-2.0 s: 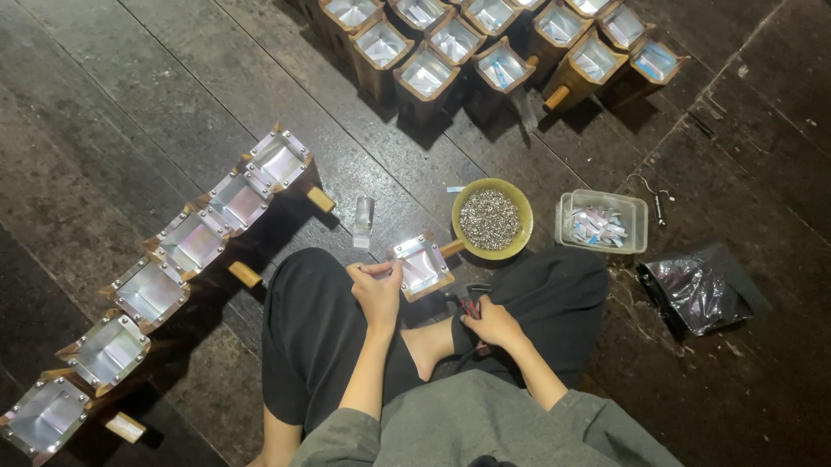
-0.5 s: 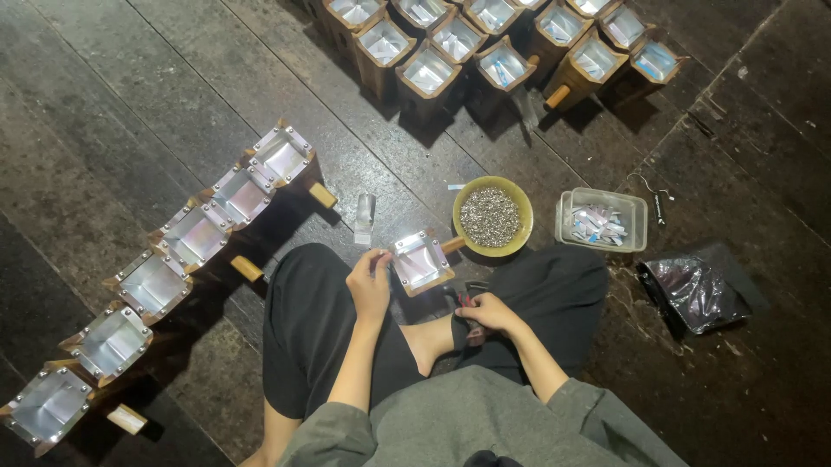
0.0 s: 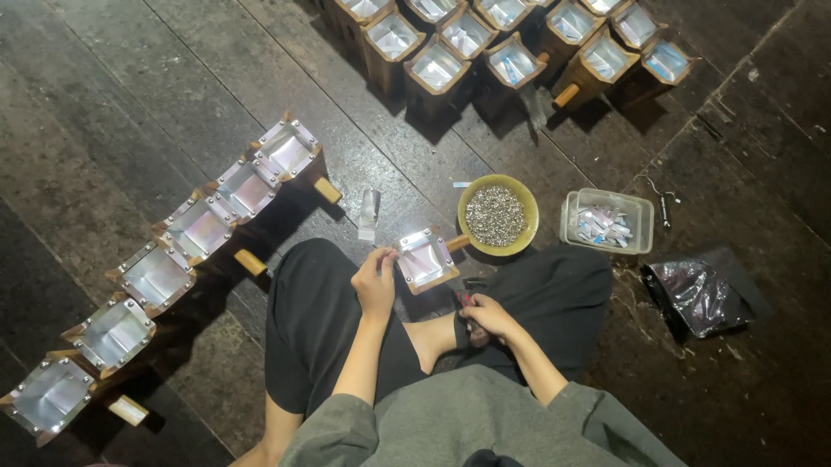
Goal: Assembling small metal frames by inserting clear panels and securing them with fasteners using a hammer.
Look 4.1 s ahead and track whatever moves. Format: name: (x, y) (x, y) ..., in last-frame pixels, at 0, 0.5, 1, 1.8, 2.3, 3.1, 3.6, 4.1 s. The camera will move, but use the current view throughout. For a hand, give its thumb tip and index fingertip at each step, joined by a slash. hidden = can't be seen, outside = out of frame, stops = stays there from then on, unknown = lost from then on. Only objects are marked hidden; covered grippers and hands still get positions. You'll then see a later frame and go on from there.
red and black claw hammer: (471, 311) (452, 291) (433, 264) (473, 301) (470, 314) (470, 314) (470, 314) hidden
right hand: (457, 317)/(466, 320) (454, 320)/(450, 285) (443, 304)/(439, 263) (478, 311)/(472, 308) (485, 235)/(495, 222) (492, 234)/(496, 233) (490, 223)/(490, 219) (405, 247)/(403, 248)

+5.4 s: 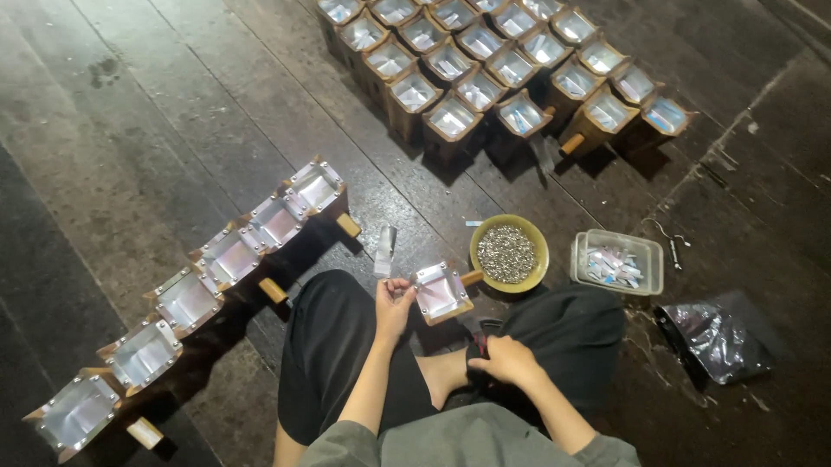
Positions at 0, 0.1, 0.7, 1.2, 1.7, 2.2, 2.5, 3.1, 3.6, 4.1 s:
red and black claw hammer: (480, 348) (480, 348) (487, 355) (475, 315) (451, 308) (449, 305) (453, 306) (458, 317) (458, 315) (520, 329)
left hand: (412, 293)/(398, 289) (410, 293)/(397, 290) (440, 311)/(408, 283) (424, 293)/(406, 290) (422, 294)/(402, 297) (424, 297)/(398, 294) (449, 325)/(406, 298) (448, 325)/(409, 290) (449, 325)/(411, 294) (438, 306)/(408, 286)
right hand: (474, 364)/(491, 355) (473, 361)/(493, 348) (494, 382)/(486, 362) (477, 348)/(476, 325) (463, 338)/(456, 308) (461, 334)/(454, 303) (461, 336)/(457, 301) (458, 340)/(456, 337) (458, 339)/(459, 329) (513, 353)/(516, 341)

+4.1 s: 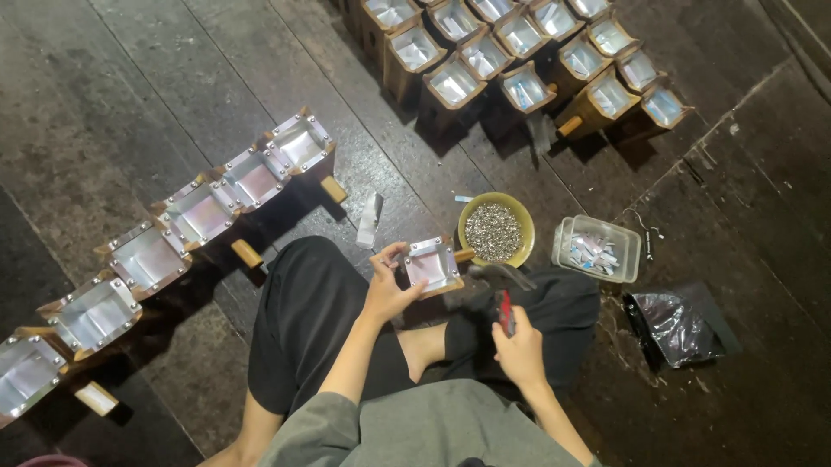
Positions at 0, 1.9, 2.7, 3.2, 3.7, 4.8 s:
red and black claw hammer: (505, 306) (482, 234) stops

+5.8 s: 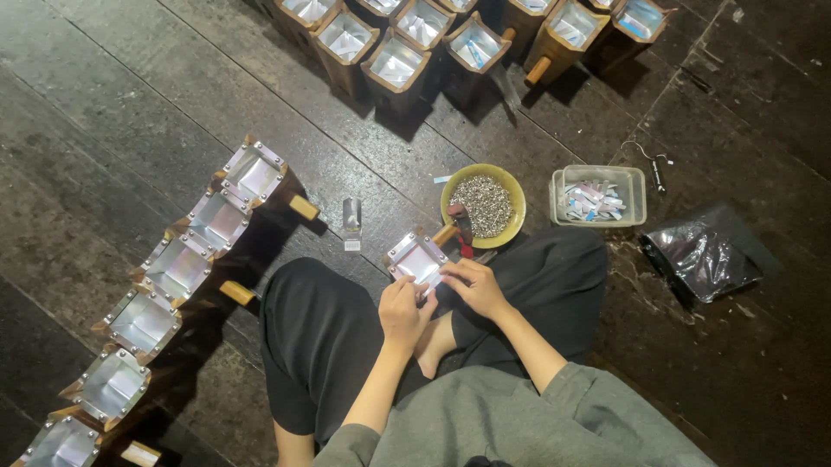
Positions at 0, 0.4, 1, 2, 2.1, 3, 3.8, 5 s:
red and black claw hammer: (462, 231) (462, 231) (462, 231) (462, 231) (462, 231) (462, 231) (462, 231) (450, 220)
wooden holder with metal tray and peg handle: (419, 263) (411, 244) (408, 239) (412, 238) (411, 237) (407, 234) stops
left hand: (431, 289)/(422, 291) (430, 266)/(423, 273) (433, 256)/(424, 264) (436, 258)/(425, 264) (437, 259)/(425, 263) (434, 228)/(433, 226) (437, 231)/(440, 228) (435, 231)/(441, 227)
right hand: (441, 278)/(439, 273) (437, 256)/(432, 249) (437, 243)/(434, 231) (433, 246)/(443, 230) (433, 246)/(444, 229) (432, 245)/(445, 231) (434, 245)/(450, 219) (451, 221)/(457, 210)

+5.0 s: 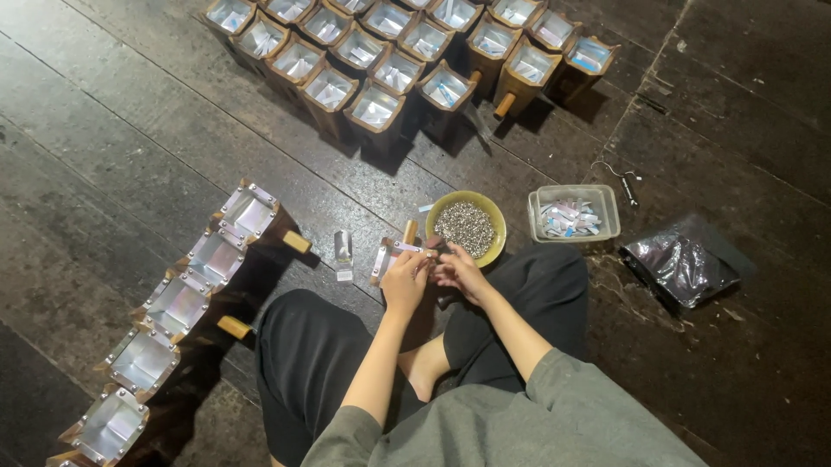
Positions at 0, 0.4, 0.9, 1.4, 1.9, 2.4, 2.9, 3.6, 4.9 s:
red and black claw hammer: (439, 250) (466, 293) (492, 315) (464, 284) (471, 277) (466, 336) stops
wooden holder with metal tray and peg handle: (399, 263) (400, 264) (399, 264) (400, 263) (400, 261) (410, 268) (406, 276) stops
left hand: (428, 263)/(434, 259) (431, 262)/(436, 258) (435, 266)/(436, 263) (431, 268)/(432, 265) (433, 268)/(435, 264) (429, 275)/(417, 233) (428, 270)/(392, 254) (427, 272)/(393, 261) (429, 271)/(416, 264)
right hand: (444, 253)/(449, 242) (471, 270)/(466, 280) (491, 329)/(485, 318) (470, 317)/(467, 289) (471, 313)/(470, 289) (465, 335)/(464, 342) (439, 283)/(443, 257) (430, 253)/(417, 254) (428, 256)/(427, 256)

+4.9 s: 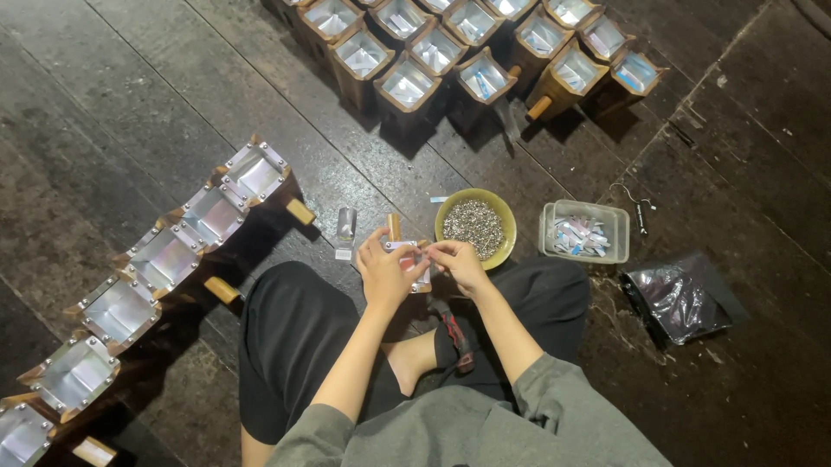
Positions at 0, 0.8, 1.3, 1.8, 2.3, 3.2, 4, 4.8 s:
red and black claw hammer: (456, 337) (456, 337) (459, 308) (447, 272) (450, 275) (475, 299) (468, 323) (460, 313)
left hand: (428, 264)/(416, 255) (428, 262)/(413, 252) (428, 261)/(412, 252) (427, 261)/(412, 252) (427, 266)/(412, 249) (409, 260)/(389, 231) (431, 268)/(442, 265) (385, 261)/(360, 261)
right hand: (428, 248)/(427, 247) (448, 265)/(452, 272) (458, 327)/(457, 307) (453, 299)/(457, 274) (452, 302)/(457, 276) (473, 318)/(468, 305) (492, 278)/(482, 271) (449, 302)/(448, 289)

